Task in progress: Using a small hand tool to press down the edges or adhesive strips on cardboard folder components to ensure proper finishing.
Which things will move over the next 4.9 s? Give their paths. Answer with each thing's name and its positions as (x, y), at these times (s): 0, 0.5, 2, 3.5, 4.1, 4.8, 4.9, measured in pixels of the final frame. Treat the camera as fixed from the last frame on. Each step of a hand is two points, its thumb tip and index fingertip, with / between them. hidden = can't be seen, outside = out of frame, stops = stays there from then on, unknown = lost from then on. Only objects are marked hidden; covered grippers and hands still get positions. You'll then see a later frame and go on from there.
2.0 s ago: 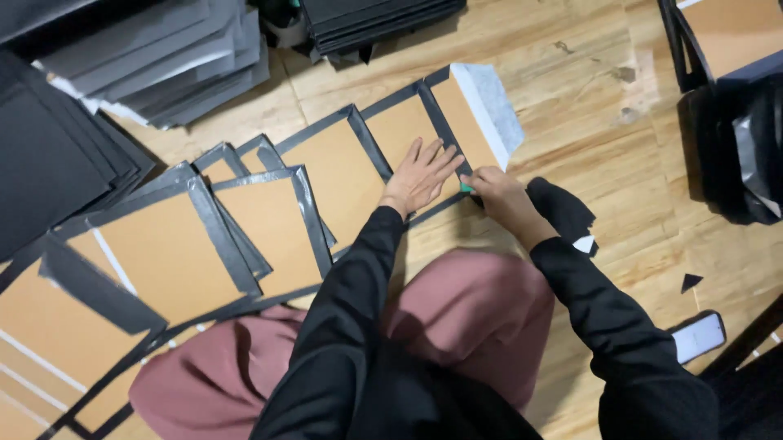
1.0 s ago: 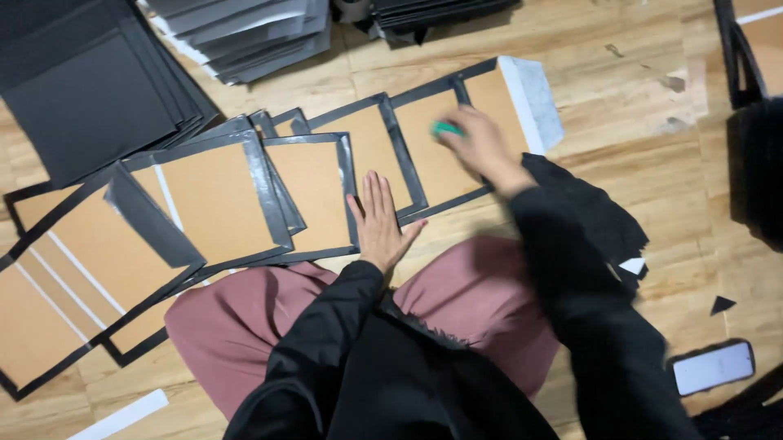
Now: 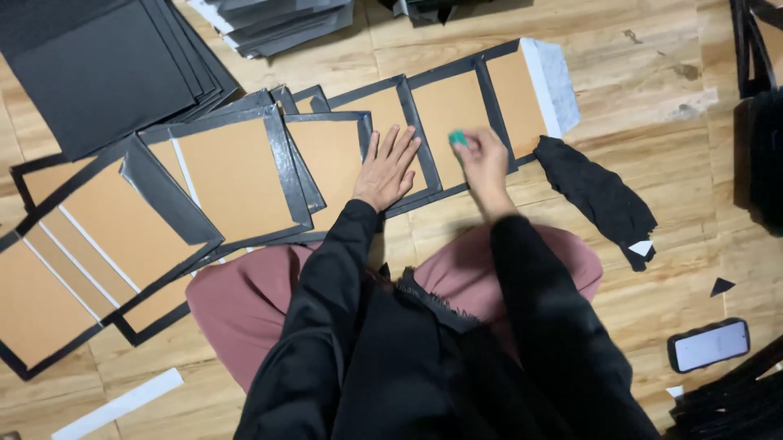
small green hand tool: (459, 139) (430, 193) (457, 188) (466, 180) (448, 133) (466, 196) (460, 173)
bunch of black-edged cardboard folder covers: (422, 134) (431, 133) (392, 144) stops
left hand: (414, 174)/(420, 139) (415, 167)/(426, 125) (426, 204)/(439, 179) (461, 155)/(477, 149) (439, 187)/(442, 150) (436, 171)/(428, 163) (432, 177)/(428, 163)
right hand: (450, 150)/(458, 142) (431, 193)/(432, 184) (445, 184)/(460, 185) (462, 186)/(465, 170) (447, 139)/(449, 125) (461, 196)/(467, 184) (455, 180)/(460, 170)

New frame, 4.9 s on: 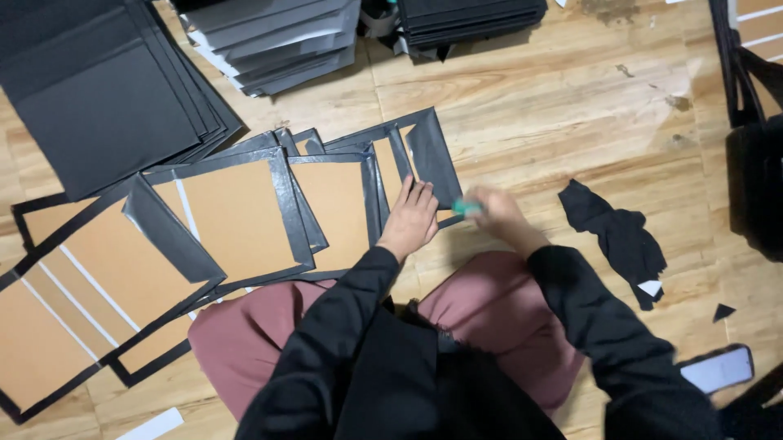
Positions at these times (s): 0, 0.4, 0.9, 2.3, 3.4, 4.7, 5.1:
small green hand tool: (465, 208) (418, 149) hidden hidden hidden hidden hidden
bunch of black-edged cardboard folder covers: (159, 251) (159, 251) (158, 268) (143, 262) (228, 246) (134, 340) (178, 366)
left hand: (437, 214)/(433, 200) (430, 218)/(429, 200) (359, 210)/(352, 187) (49, 331)/(7, 347) (223, 228)/(197, 172) (154, 345)/(56, 348) (193, 360)/(190, 355)
right hand: (460, 215)/(464, 205) (425, 157)/(422, 148) (487, 260)/(480, 227) (195, 233)/(221, 207) (257, 224)/(267, 183) (291, 299)/(278, 282) (292, 425)/(276, 374)

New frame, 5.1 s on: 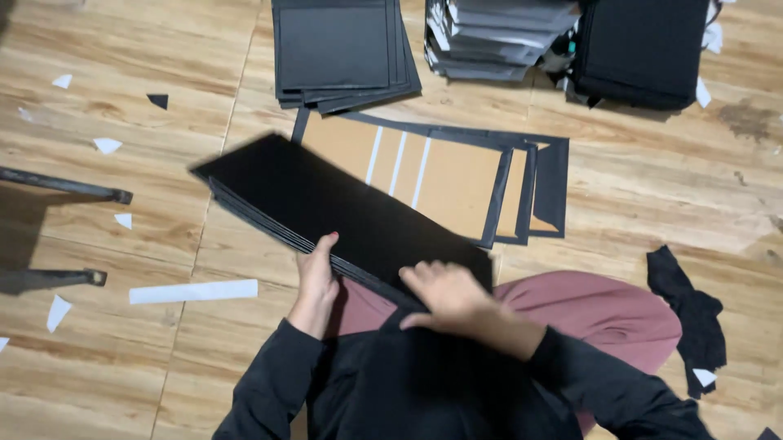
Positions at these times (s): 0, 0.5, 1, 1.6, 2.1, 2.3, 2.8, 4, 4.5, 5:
bunch of black-edged cardboard folder covers: (343, 220) (325, 148) (337, 13) (347, 23) stops
bunch of black-edged cardboard folder covers: (428, 174) (428, 174) (428, 174) (434, 187) (480, 182) (473, 179) (493, 172) (440, 166) (370, 149) outside
left hand: (338, 229)/(328, 229) (287, 162)/(287, 159) outside (341, 193)/(319, 181) (403, 160)/(403, 147) (387, 163)/(386, 149) (349, 159)/(322, 102) (317, 164)/(318, 186) (286, 132)/(275, 106) outside
right hand: (405, 306)/(407, 262) (428, 175)/(428, 150) (419, 31)/(424, 32) (449, 178)/(476, 165) (490, 189)/(498, 168) (512, 192)/(525, 172) (619, 200)/(642, 187) (555, 227)/(556, 220) (483, 241)/(483, 236) (342, 11)/(312, 5)

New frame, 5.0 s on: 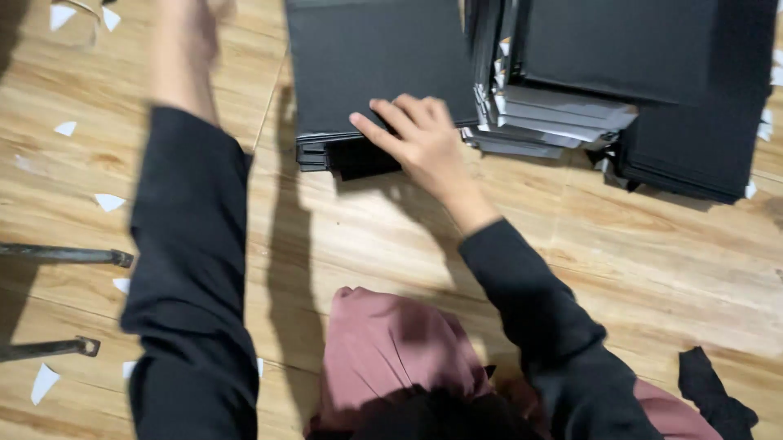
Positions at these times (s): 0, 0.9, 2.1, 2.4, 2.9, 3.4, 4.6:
black cloth rag: (716, 397) (716, 397) (716, 397) outside outside stops
bunch of black-edged cardboard folder covers: (336, 154) (379, 163) (370, 160) stops
bunch of black-edged cardboard folder covers: (379, 61) (370, 94) (371, 82) stops
left hand: outside (328, 124)/(306, 119) (419, 240)/(422, 263) (534, 280)/(532, 300) (583, 312)/(591, 320) (455, 336)/(420, 319) (578, 392)/(592, 370)
right hand: (389, 124)/(357, 122) (423, 115)/(438, 103) (642, 314)/(659, 304) (693, 409)/(715, 400) outside outside (728, 385)/(727, 387)

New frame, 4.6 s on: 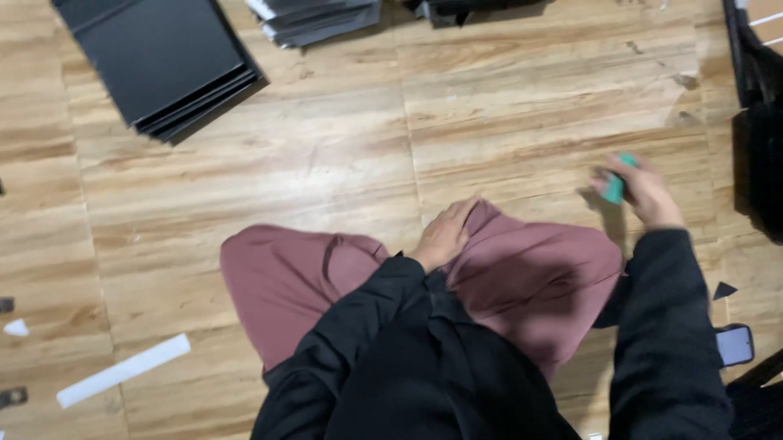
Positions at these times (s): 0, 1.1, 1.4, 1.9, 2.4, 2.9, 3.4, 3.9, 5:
small green hand tool: (618, 180) hidden hidden (671, 295) stops
left hand: (469, 228)/(475, 203) (437, 137)/(409, 93) (435, 140)/(407, 95) (422, 151)/(399, 108) (397, 211)/(380, 178) (391, 203)/(375, 169) (393, 160)/(370, 127) (394, 162)/(371, 130) (93, 134)/(73, 112)
right hand: (605, 163)/(606, 166) (659, 169)/(665, 174) (679, 148)/(679, 149) (640, 156)/(640, 152) (578, 154)/(603, 146) (575, 150)/(590, 148) (579, 142)/(588, 144) (678, 160)/(641, 171) (555, 174)/(558, 160)

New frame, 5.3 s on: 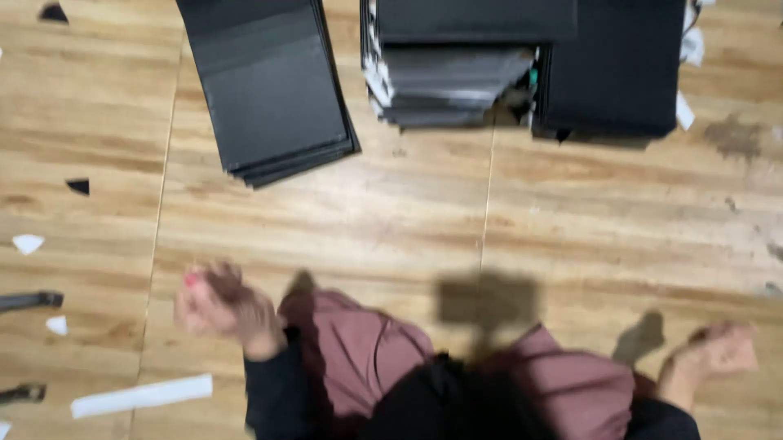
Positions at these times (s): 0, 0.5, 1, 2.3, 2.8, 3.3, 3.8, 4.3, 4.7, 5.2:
stack of cardboard covers with white flaps: outside outside outside (775, 375) (742, 342) (679, 278) (689, 206) (501, 238) (498, 233) (507, 246)
left hand: (196, 258)/(210, 283) (516, 277)/(467, 190) (547, 292)/(554, 295) (694, 317)/(670, 292) outside (694, 359)/(660, 292) (683, 301)/(636, 276) (425, 266)/(417, 265) (473, 309)/(460, 269) (466, 277)/(483, 259)
right hand: (748, 319)/(717, 340) outside outside outside unknown

